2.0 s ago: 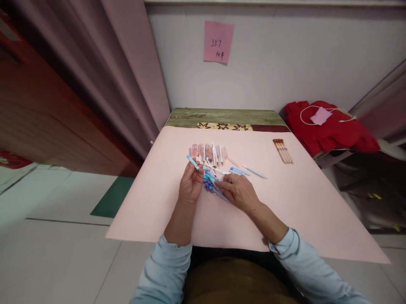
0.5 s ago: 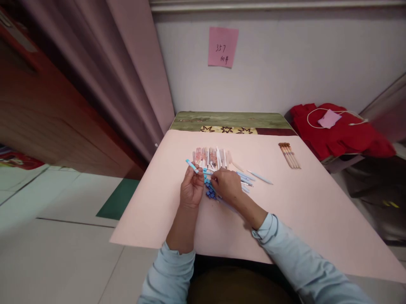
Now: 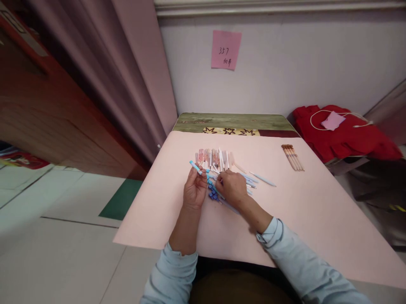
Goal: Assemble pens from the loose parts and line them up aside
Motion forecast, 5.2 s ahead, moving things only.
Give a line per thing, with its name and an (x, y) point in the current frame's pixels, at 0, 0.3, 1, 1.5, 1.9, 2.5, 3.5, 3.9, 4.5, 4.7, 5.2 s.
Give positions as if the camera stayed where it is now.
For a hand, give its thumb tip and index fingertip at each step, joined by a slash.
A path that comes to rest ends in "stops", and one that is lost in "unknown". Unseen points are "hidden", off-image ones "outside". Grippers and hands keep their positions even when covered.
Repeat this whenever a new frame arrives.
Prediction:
light blue upper pen barrel: (196, 168) (200, 166) (224, 157) (230, 159) (234, 161) (214, 155) (211, 155) (212, 154) (213, 155) (217, 156) (241, 163)
left hand: (196, 169)/(197, 165) (202, 166)/(201, 163) (225, 159)/(222, 156) (232, 161)/(229, 160) (235, 162)/(233, 159) (212, 157)/(213, 154) (209, 157)/(211, 154) (210, 156)/(211, 154) (211, 156)/(212, 155) (216, 157)/(217, 156) (244, 165)/(241, 164)
right hand: (221, 180)/(221, 181) (231, 167)/(231, 170) (243, 162)/(242, 161) (241, 165)/(240, 164) (240, 166)/(242, 166) (264, 164)/(264, 165) (256, 189)/(251, 189) (256, 190)/(247, 188) (254, 188)/(250, 189) (255, 183)/(253, 185) (258, 170)/(259, 171)

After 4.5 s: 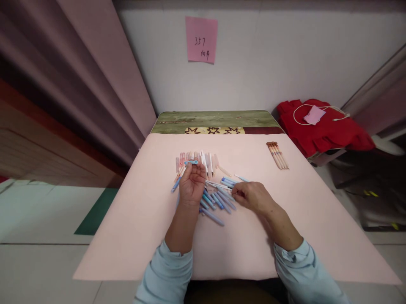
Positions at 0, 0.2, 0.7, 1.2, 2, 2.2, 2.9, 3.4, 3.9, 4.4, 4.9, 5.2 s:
light blue upper pen barrel: (192, 163) (196, 163) (222, 171) (225, 173) (193, 163) (192, 163) (210, 168) (213, 170) (224, 173) (226, 175) (208, 167) (200, 164)
left hand: (191, 164)/(190, 163) (196, 165)/(196, 164) (225, 174)/(223, 172) (227, 175)/(225, 173) (195, 165)/(195, 164) (189, 165)/(190, 163) (207, 170)/(209, 166) (210, 172)/(212, 167) (223, 174)/(223, 173) (228, 176)/(226, 176) (210, 169)/(210, 168) (200, 166)/(200, 165)
right hand: (239, 195)/(235, 197) (239, 190)/(238, 193) (240, 178)/(241, 178) (236, 181)/(238, 181) (236, 182)/(237, 182) (236, 189)/(234, 191) (232, 190)/(234, 192) (235, 181)/(234, 178) (239, 179)/(237, 178) (238, 180)/(234, 177) (249, 173)/(246, 171) (246, 178)/(245, 180)

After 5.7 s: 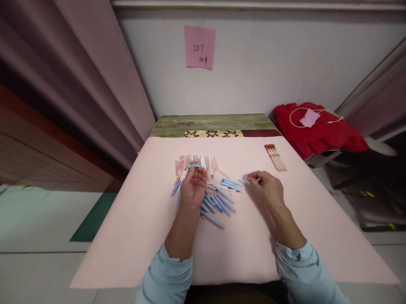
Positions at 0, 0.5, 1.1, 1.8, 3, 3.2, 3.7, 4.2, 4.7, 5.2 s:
light blue upper pen barrel: (194, 165) (188, 167) (200, 168) (212, 172) stops
pale blue lower pen barrel with refill: (244, 182) (247, 183) (249, 173) (239, 181) (233, 182) (230, 181) (232, 182) (229, 180) (229, 181) (233, 183)
left hand: (193, 168)/(194, 165) (188, 168)/(189, 165) (199, 170)/(201, 165) (215, 172)/(216, 171) (221, 174)/(220, 173) (221, 173)/(221, 172) (217, 172)/(217, 171) (218, 172)/(218, 171) stops
right hand: (252, 179)/(249, 180) (253, 183)/(254, 182) (250, 177)/(252, 178) (238, 183)/(237, 180) (236, 184)/(236, 185) (236, 183)/(234, 186) (234, 186)/(236, 185) (233, 185)/(232, 185) (235, 184)/(233, 195) (232, 185)/(236, 185)

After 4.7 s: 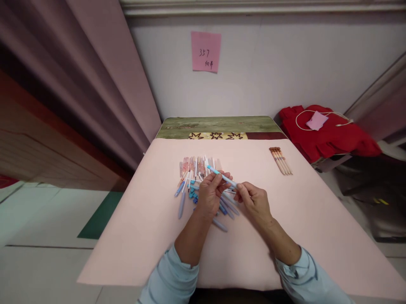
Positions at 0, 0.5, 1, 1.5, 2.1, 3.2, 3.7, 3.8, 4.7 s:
light blue upper pen barrel: (215, 171) (217, 171) (217, 171) (219, 170) (220, 174) (229, 167) (229, 168) (229, 167) (215, 189)
pale blue lower pen barrel with refill: (233, 183) (237, 185) (233, 184) (232, 185) (234, 186) (238, 182) (236, 182) (236, 182) (237, 195)
left hand: (222, 174)/(223, 173) (222, 174)/(224, 172) (225, 177)/(227, 177) (228, 178)/(229, 178) (229, 180)/(231, 180) (186, 178)/(185, 179) (188, 200)/(191, 198) (189, 201)/(191, 198) (204, 193)/(195, 190)
right hand: (239, 187)/(237, 197) (236, 187)/(239, 187) (239, 187)/(235, 196) (236, 190)/(235, 196) (234, 191)/(236, 190) (239, 186)/(237, 183) (239, 187)/(237, 183) (239, 187)/(236, 184) (234, 195)/(231, 192)

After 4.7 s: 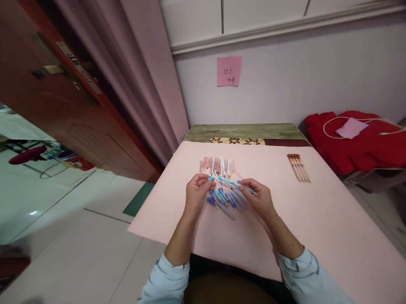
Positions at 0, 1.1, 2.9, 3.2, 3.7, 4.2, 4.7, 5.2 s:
light blue upper pen barrel: (225, 181) (219, 183) (282, 155) (284, 155) (284, 154) (287, 158) stops
pale blue lower pen barrel with refill: (244, 188) (234, 192) (287, 165) (287, 163) (288, 162) (292, 172) stops
small turquoise pen end cap: (211, 179) (213, 179) (281, 152) (282, 152) (283, 151) (285, 154) stops
right hand: (241, 187)/(239, 185) (233, 194)/(232, 190) (291, 169)/(290, 170) (291, 167)/(290, 169) (292, 167)/(290, 168) (301, 167)/(303, 170) (294, 176)/(321, 172) (295, 175)/(316, 172)

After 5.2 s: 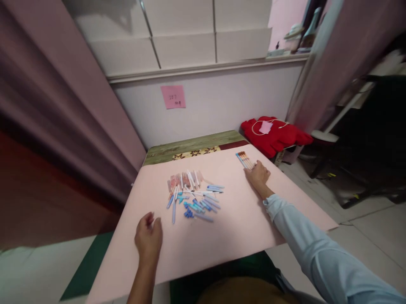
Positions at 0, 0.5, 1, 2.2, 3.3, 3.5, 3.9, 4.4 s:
left hand: (159, 218)/(152, 214) (159, 221)/(155, 215) (160, 223)/(159, 220) (173, 198)/(169, 193) (167, 180)/(164, 178) (174, 183)/(172, 181) (177, 184)/(178, 182) (176, 185)/(177, 183)
right hand: (247, 169)/(258, 162) (254, 168)/(266, 163) (254, 168)/(264, 163) (257, 168)/(264, 164) (213, 185)/(212, 187) (212, 193)/(211, 194) (215, 189)/(214, 190) (211, 192)/(212, 193)

